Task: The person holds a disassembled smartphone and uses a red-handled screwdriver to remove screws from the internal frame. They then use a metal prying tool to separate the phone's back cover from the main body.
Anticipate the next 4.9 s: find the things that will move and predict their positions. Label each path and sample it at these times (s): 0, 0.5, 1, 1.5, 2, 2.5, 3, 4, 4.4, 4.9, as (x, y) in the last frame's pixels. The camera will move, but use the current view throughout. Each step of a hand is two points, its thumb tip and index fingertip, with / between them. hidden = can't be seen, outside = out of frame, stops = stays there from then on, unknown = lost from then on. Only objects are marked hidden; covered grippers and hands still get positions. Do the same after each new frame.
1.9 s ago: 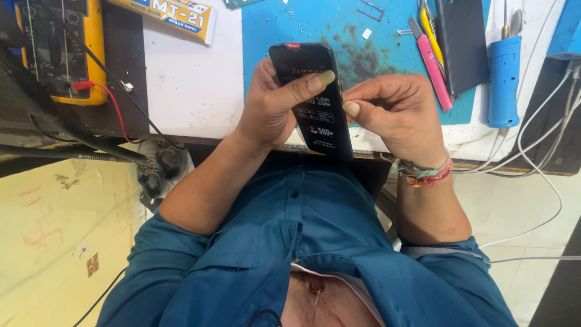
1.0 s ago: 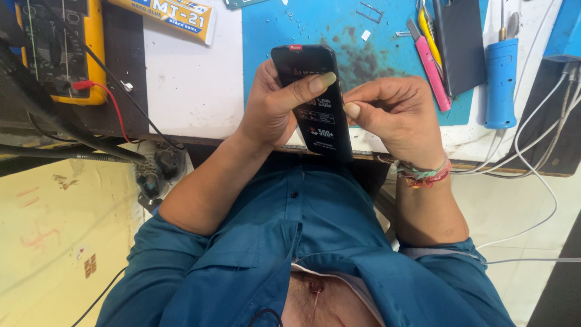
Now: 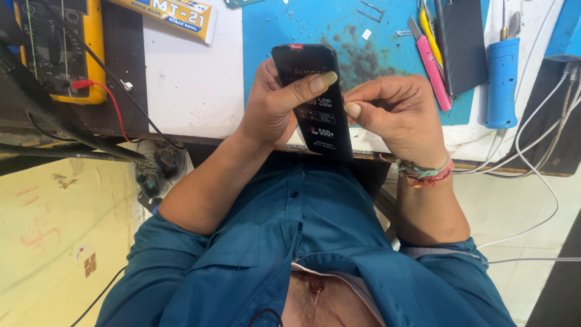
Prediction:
opened smartphone with exposed battery: (313, 102) (313, 101) (315, 84) (336, 85) (330, 99) (327, 100) (331, 98) (327, 95) (318, 100) (315, 95)
red-handled screwdriver: hidden hidden hidden hidden (448, 26) (448, 26) (450, 29) (359, 38) (350, 51) (351, 52)
dark phone back cover: (463, 42) (463, 42) (463, 42) (463, 42) (482, 24) (488, 15) (480, 13) stops
left hand: (322, 80)/(324, 68) (322, 81)/(324, 70) (314, 61)/(318, 49) (290, 102)/(303, 83) (291, 128)/(300, 104) (296, 132)/(295, 105) (269, 92)/(261, 70) (283, 102)/(267, 69) (294, 97)/(281, 68) (293, 87)/(288, 76)
right hand: (352, 108)/(347, 102) (352, 109)/(346, 103) (359, 107)/(352, 89) (373, 99)/(372, 89) (417, 75)/(459, 40) (456, 59)/(458, 47) (446, 11)/(445, 17) (346, 45)/(388, 9) (340, 54)/(383, 18) (340, 57)/(387, 25)

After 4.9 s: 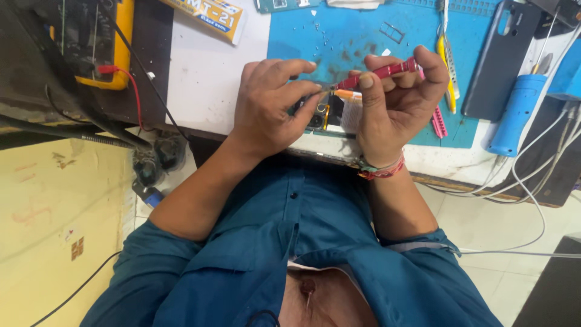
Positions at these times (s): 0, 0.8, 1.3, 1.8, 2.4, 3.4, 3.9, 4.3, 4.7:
red-handled screwdriver: (374, 75) (356, 82) (347, 82) (340, 83) (343, 86) (374, 43) (373, 82) (368, 89) (354, 101)
left hand: (317, 101)/(315, 91) (323, 129)/(312, 104) (321, 123)/(313, 103) (321, 124)/(311, 102) (323, 126)/(314, 105) (313, 116)/(306, 94) (318, 103)/(312, 87) (317, 102)/(314, 94) (327, 117)/(319, 96)
right hand: (365, 79)/(414, 57) (356, 88)/(378, 63) (338, 89)/(355, 72) (337, 87)/(363, 78) (339, 86)/(371, 82) (369, 47)/(395, 25) (377, 85)/(408, 64) (368, 93)/(398, 71) (356, 106)/(375, 77)

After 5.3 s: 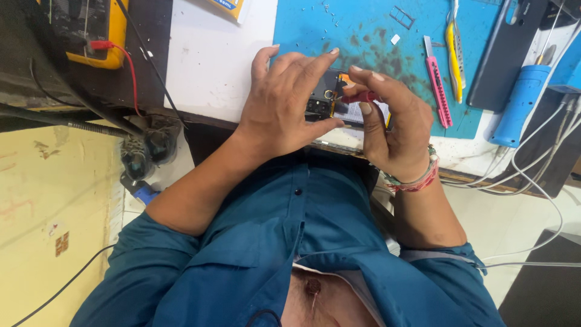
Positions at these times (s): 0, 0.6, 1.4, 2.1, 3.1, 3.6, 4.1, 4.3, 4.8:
opened smartphone with exposed battery: (348, 100) (343, 101) (341, 97) (340, 98) (353, 105) (358, 101) (374, 94) (363, 91) (379, 106)
red-handled screwdriver: (360, 96) (353, 99) hidden hidden (411, 92) hidden hidden hidden hidden
left hand: (341, 124)/(333, 51) (341, 125)/(332, 51) (338, 124)/(328, 50) (339, 122)/(330, 49) (342, 127)/(332, 48) (340, 125)/(332, 50) (355, 120)/(350, 48) (345, 116)/(330, 45) (359, 132)/(359, 60)
right hand: (363, 97)/(371, 75) (358, 100)/(360, 82) (341, 105)/(369, 97) (346, 99)/(372, 95) (401, 92)/(407, 82) outside (556, 111)/(546, 109) (541, 123)/(533, 117) (502, 121)/(501, 108)

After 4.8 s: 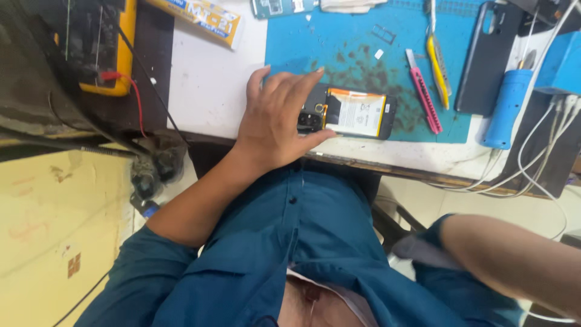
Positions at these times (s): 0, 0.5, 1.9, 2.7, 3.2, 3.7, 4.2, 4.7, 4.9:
opened smartphone with exposed battery: (345, 111) (338, 113) (321, 93) (318, 94) (314, 90) (287, 89) (288, 90) (286, 93) (317, 90)
red-handled screwdriver: hidden (380, 47) (353, 66) (327, 88) (297, 83) hidden hidden hidden (307, 46)
left hand: (331, 137)/(318, 70) (317, 116)/(298, 68) (301, 98)/(295, 93) (309, 123)/(283, 67) (303, 119)/(263, 60) (304, 117)/(261, 58) (303, 119)/(260, 59) (305, 119)/(257, 60) (307, 119)/(256, 55)
right hand: (461, 113)/(458, 101) (345, 53)/(371, 7) (351, 61)/(390, 31) (337, 93)/(350, 60) (306, 84)/(303, 60) (282, 86)/(309, 78) (285, 87)/(312, 74) (280, 80)/(310, 71) (300, 55)/(310, 40)

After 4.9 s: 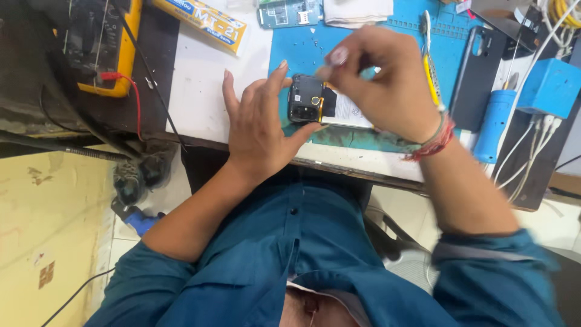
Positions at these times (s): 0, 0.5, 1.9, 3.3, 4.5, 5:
opened smartphone with exposed battery: (334, 103) (334, 101) (329, 103) (312, 108) (335, 102) (335, 102)
red-handled screwdriver: (337, 60) (342, 81) (329, 84) hidden (344, 85) (338, 103)
left hand: (320, 129)/(282, 63) (319, 129)/(286, 64) (320, 131)/(286, 66) (318, 131)/(286, 67) (305, 110)/(294, 92) (303, 115)/(303, 108)
right hand: (329, 68)/(341, 54) (345, 88)/(371, 64) (332, 89)/(348, 66) (292, 79)/(310, 64) (349, 88)/(369, 67) (335, 106)/(353, 81)

